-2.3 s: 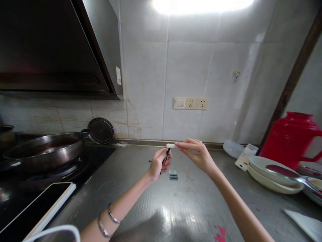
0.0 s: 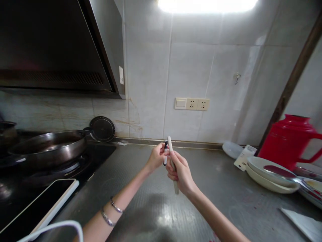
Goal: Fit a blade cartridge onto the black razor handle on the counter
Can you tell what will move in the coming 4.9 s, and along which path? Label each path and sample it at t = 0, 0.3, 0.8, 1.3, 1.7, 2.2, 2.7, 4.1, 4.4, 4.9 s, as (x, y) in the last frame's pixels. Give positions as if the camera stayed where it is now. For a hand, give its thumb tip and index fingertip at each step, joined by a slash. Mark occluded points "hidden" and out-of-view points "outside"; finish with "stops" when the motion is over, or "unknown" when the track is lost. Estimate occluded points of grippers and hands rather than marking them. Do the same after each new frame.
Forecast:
black and grey razor handle: (166, 153) (165, 153) (166, 156) (166, 155) (166, 156) (166, 154) (166, 155) (167, 153) (167, 153) (167, 164)
white toothbrush: (173, 165) (171, 167) (173, 168) (175, 169) (173, 175) (178, 166) (177, 165) (182, 163) (183, 162) (184, 149)
left hand: (172, 153)/(169, 149) (171, 153)/(169, 149) (172, 154)/(171, 150) (173, 154)/(171, 151) (172, 154)/(171, 151) (173, 153)/(170, 151) (173, 154)/(171, 151) (168, 155)/(172, 155) (168, 155)/(170, 155) (174, 162)/(170, 160)
right hand: (170, 154)/(166, 161) (169, 154)/(167, 162) (171, 157)/(169, 165) (174, 154)/(171, 162) (173, 158)/(170, 166) (175, 155)/(172, 162) (175, 154)/(173, 161) (182, 161)/(184, 170) (183, 161)/(186, 170) (183, 149)/(184, 155)

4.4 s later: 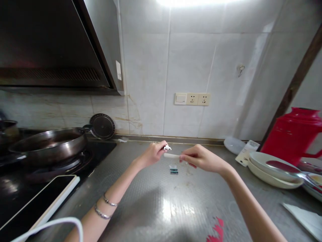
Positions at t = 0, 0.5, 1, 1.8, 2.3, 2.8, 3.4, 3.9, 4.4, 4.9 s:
black and grey razor handle: (165, 149) (165, 160) (168, 160) (168, 163) (168, 163) (168, 164) (160, 154) (156, 150) (155, 150) (160, 154)
white toothbrush: (181, 157) (183, 145) (182, 148) (183, 149) (184, 149) (186, 149) (186, 144) (177, 171) (167, 185) (167, 185)
left hand: (167, 151)/(169, 151) (171, 158)/(168, 155) (174, 157)/(170, 159) (175, 160)/(170, 161) (174, 161)/(170, 160) (176, 161)/(171, 160) (167, 152)/(162, 150) (163, 148)/(158, 146) (162, 148)/(158, 146) (167, 154)/(163, 150)
right hand: (181, 156)/(184, 166) (182, 144)/(182, 150) (180, 147)/(178, 149) (179, 148)/(177, 151) (178, 148)/(175, 148) (181, 148)/(178, 149) (185, 144)/(182, 147) (176, 161)/(177, 169) (168, 174)/(167, 174) (176, 164)/(176, 165)

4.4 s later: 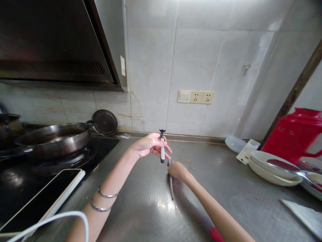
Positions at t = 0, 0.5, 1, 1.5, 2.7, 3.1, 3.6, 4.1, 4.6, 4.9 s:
black and grey razor handle: (163, 146) (166, 150) (169, 154) (169, 154) (169, 155) (168, 154) (166, 146) (168, 145) (165, 142) (164, 139)
black and green blade cartridge: (177, 166) (177, 166) (177, 166) (177, 166) (177, 166) (177, 165) (180, 147) (176, 145) (174, 142) (175, 141)
left hand: (169, 144)/(165, 142) (174, 150)/(169, 146) (175, 155)/(172, 153) (175, 156)/(172, 154) (176, 156)/(173, 154) (176, 155)/(173, 153) (172, 148)/(172, 145) (174, 146)/(175, 141) (171, 142)/(170, 137) (171, 140)/(168, 134)
right hand: (171, 169)/(170, 170) (179, 160)/(179, 161) (180, 165)/(177, 164) (179, 166)/(177, 166) (179, 165)/(176, 166) (180, 165)/(177, 166) (181, 149)/(180, 150) (178, 146)/(174, 146) (179, 146)/(174, 141) (180, 143)/(176, 140)

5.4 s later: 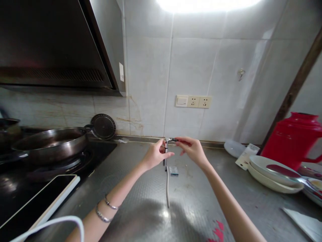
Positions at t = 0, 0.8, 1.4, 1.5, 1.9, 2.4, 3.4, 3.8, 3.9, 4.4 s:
black and grey razor handle: (166, 152) (169, 152) (169, 152) (169, 152) (168, 153) (169, 154) (160, 146) (162, 152) (162, 156) (161, 177)
black and green blade cartridge: (174, 140) (171, 141) (171, 141) (170, 141) (170, 141) (171, 143) (158, 132) (163, 137) (161, 141) (159, 166)
left hand: (174, 155)/(167, 149) (178, 157)/(170, 152) (178, 157)/(170, 152) (178, 156)/(170, 152) (175, 155)/(172, 150) (177, 156)/(173, 153) (163, 138)/(165, 137) (165, 144)/(168, 146) (165, 150)/(164, 155) (153, 147)/(151, 152)
right hand: (178, 143)/(174, 139) (176, 144)/(172, 141) (175, 144)/(172, 141) (176, 144)/(172, 141) (175, 145)/(171, 142) (176, 147)/(173, 144) (168, 149)/(167, 152) (161, 156)/(163, 164) (161, 160)/(164, 168) (163, 179)/(165, 186)

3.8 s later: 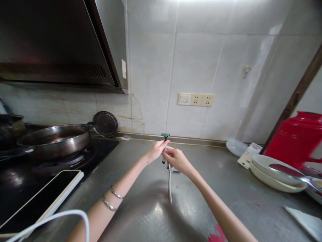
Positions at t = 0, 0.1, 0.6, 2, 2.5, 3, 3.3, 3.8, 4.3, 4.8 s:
black and grey razor handle: (165, 149) (165, 153) (164, 174) stops
black and green blade cartridge: (166, 135) (164, 139) (161, 164) stops
black and green blade cartridge: (155, 155) (155, 155) (155, 155) (155, 155) (156, 155) (157, 150) (167, 155) (169, 158) (169, 161) (176, 164)
left hand: (168, 142)/(171, 144) (168, 147)/(167, 152) (156, 145)/(154, 150) (154, 155)/(154, 154) (155, 155)/(154, 159) (157, 151)/(157, 155) (166, 154)/(165, 158) (168, 157)/(167, 161) (169, 159)/(168, 162) (166, 150)/(165, 154)
right hand: (164, 154)/(166, 162) (164, 157)/(167, 166) (165, 176)/(168, 183) (181, 155)/(183, 161) (181, 155)/(183, 160) (180, 154)/(180, 157) (175, 156)/(171, 151) (174, 159)/(171, 157) (173, 161)/(172, 160) (182, 165)/(180, 164)

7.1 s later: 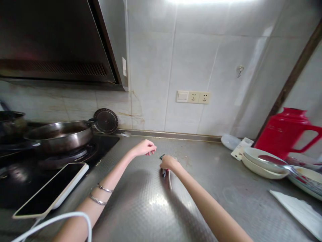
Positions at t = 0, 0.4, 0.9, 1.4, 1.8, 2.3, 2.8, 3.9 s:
black and grey razor handle: (164, 167) (167, 160) (206, 170) (207, 171) stops
white toothbrush: (170, 177) (170, 177) (170, 177) (169, 172) (181, 166) (206, 167) (214, 172) (215, 175)
black and green blade cartridge: (162, 157) (164, 151) (200, 160) (202, 161) stops
left hand: (157, 148)/(155, 153) (155, 153)/(153, 158) (171, 169)/(166, 173) (170, 172)/(167, 173) (182, 166)/(179, 168) (207, 168)/(204, 168) (198, 163)/(191, 162) (173, 164)/(171, 159)
right hand: (165, 167)/(163, 168) (167, 161)/(168, 159) (206, 169)/(208, 172) (208, 172)/(210, 174) (203, 163)/(206, 170) (206, 161)/(211, 170) (212, 167)/(216, 172) (213, 167)/(220, 172)

